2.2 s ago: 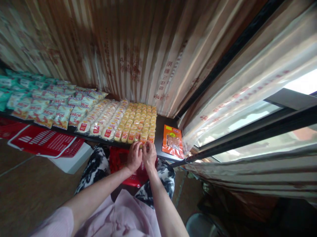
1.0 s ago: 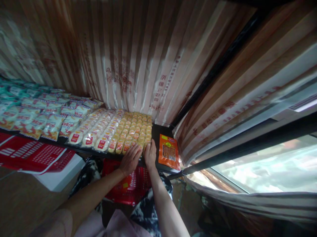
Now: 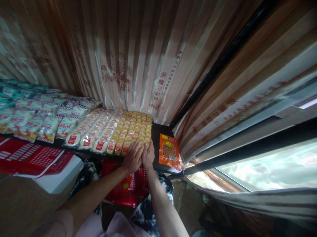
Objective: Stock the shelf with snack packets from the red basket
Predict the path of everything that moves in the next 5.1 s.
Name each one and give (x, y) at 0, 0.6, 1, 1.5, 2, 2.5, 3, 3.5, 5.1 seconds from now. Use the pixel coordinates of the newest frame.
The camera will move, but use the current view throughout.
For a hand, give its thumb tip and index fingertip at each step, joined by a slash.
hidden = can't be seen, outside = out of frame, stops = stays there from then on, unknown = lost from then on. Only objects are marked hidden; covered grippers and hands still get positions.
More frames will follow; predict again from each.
right hand: (147, 144)/(149, 140) (149, 145)/(150, 140) (150, 145)/(150, 140) (150, 141)/(150, 137) (152, 141)/(152, 137) (151, 141)/(150, 137) (150, 141)/(149, 136) (154, 138)/(153, 133) (154, 132)/(151, 129)

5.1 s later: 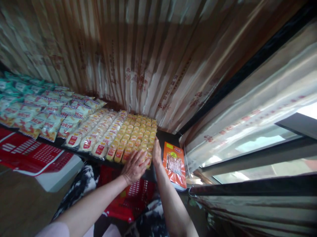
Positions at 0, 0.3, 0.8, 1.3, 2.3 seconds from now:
left hand: (146, 168)/(150, 160) (146, 168)/(149, 157) (146, 168)/(148, 158) (143, 165)/(146, 155) (143, 173)/(148, 162)
right hand: (159, 141)/(156, 136) (157, 147)/(156, 142) (157, 149)/(156, 144) (152, 155)/(154, 149) (152, 167)/(155, 159)

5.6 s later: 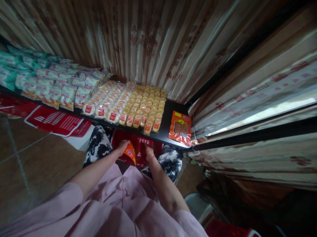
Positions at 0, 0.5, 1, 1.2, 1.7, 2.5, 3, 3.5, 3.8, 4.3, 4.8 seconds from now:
orange snack packet: (130, 152) (134, 151) (131, 145) (132, 148) (133, 151) (133, 153) (135, 155) (136, 155) (136, 154) (143, 147) (144, 142)
left hand: (130, 143)/(129, 145) (129, 142)/(132, 142) (121, 138)/(126, 137) (123, 141)/(128, 138) (121, 147)/(123, 147) (127, 154)/(126, 151) (129, 154)/(129, 151) (128, 147)/(130, 145) (130, 143)/(132, 140) (136, 150)/(136, 148) (137, 145)/(136, 144)
right hand: (144, 144)/(143, 144) (144, 143)/(144, 144) (144, 150)/(146, 149) (143, 155)/(146, 154) (141, 163)/(144, 156) (140, 163)/(142, 160) (143, 154)/(143, 153) (142, 156)/(140, 154) (142, 156)/(140, 150) (150, 149)/(149, 143) (147, 153)/(147, 146)

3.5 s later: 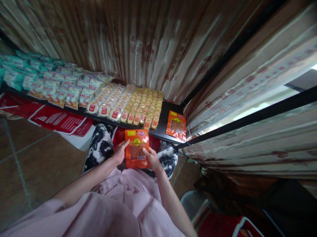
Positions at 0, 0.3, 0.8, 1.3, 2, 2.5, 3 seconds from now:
orange snack packet: (137, 149) (137, 147) (144, 141) (144, 136) (154, 132) (167, 131) (164, 124)
left hand: (130, 140)/(131, 140) (132, 137)/(133, 136) (138, 143)/(138, 142) (138, 139)/(138, 138) (147, 132)/(144, 128) (163, 135)/(164, 131) (170, 137)/(167, 133)
right hand: (143, 149)/(141, 148) (143, 149)/(141, 144) (150, 142)/(149, 138) (147, 146)/(147, 140) (158, 140)/(156, 135) (165, 141)/(166, 134) (158, 142)/(162, 131)

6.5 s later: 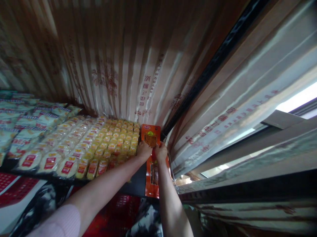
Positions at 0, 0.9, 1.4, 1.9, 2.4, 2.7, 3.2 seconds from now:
orange snack packet: (154, 176) (159, 173) (154, 182) (151, 191) (149, 198) (149, 224) outside
left hand: (152, 147)/(149, 144) (160, 168)/(157, 161) (152, 211)/(154, 194) (150, 205)/(153, 203) (143, 199)/(148, 203) (136, 218)/(138, 226) (129, 235)/(136, 231)
right hand: (159, 145)/(159, 142) (162, 167)/(163, 158) (153, 206)/(153, 194) (159, 210)/(159, 200) (175, 213)/(179, 205) (180, 226)/(173, 222) outside/(156, 221)

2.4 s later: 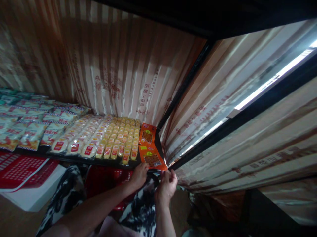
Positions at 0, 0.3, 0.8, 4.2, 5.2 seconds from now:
orange snack packet: (153, 159) (153, 171) (150, 176) (164, 138) (151, 138)
left hand: (147, 167)/(150, 170) (143, 177)/(145, 182) (140, 188)/(144, 185) (152, 154)/(151, 146) (151, 157)/(153, 151)
right hand: (168, 171)/(171, 170) (171, 180)/(167, 181) (156, 186)/(156, 178) (168, 144)/(167, 143) (157, 140)/(156, 139)

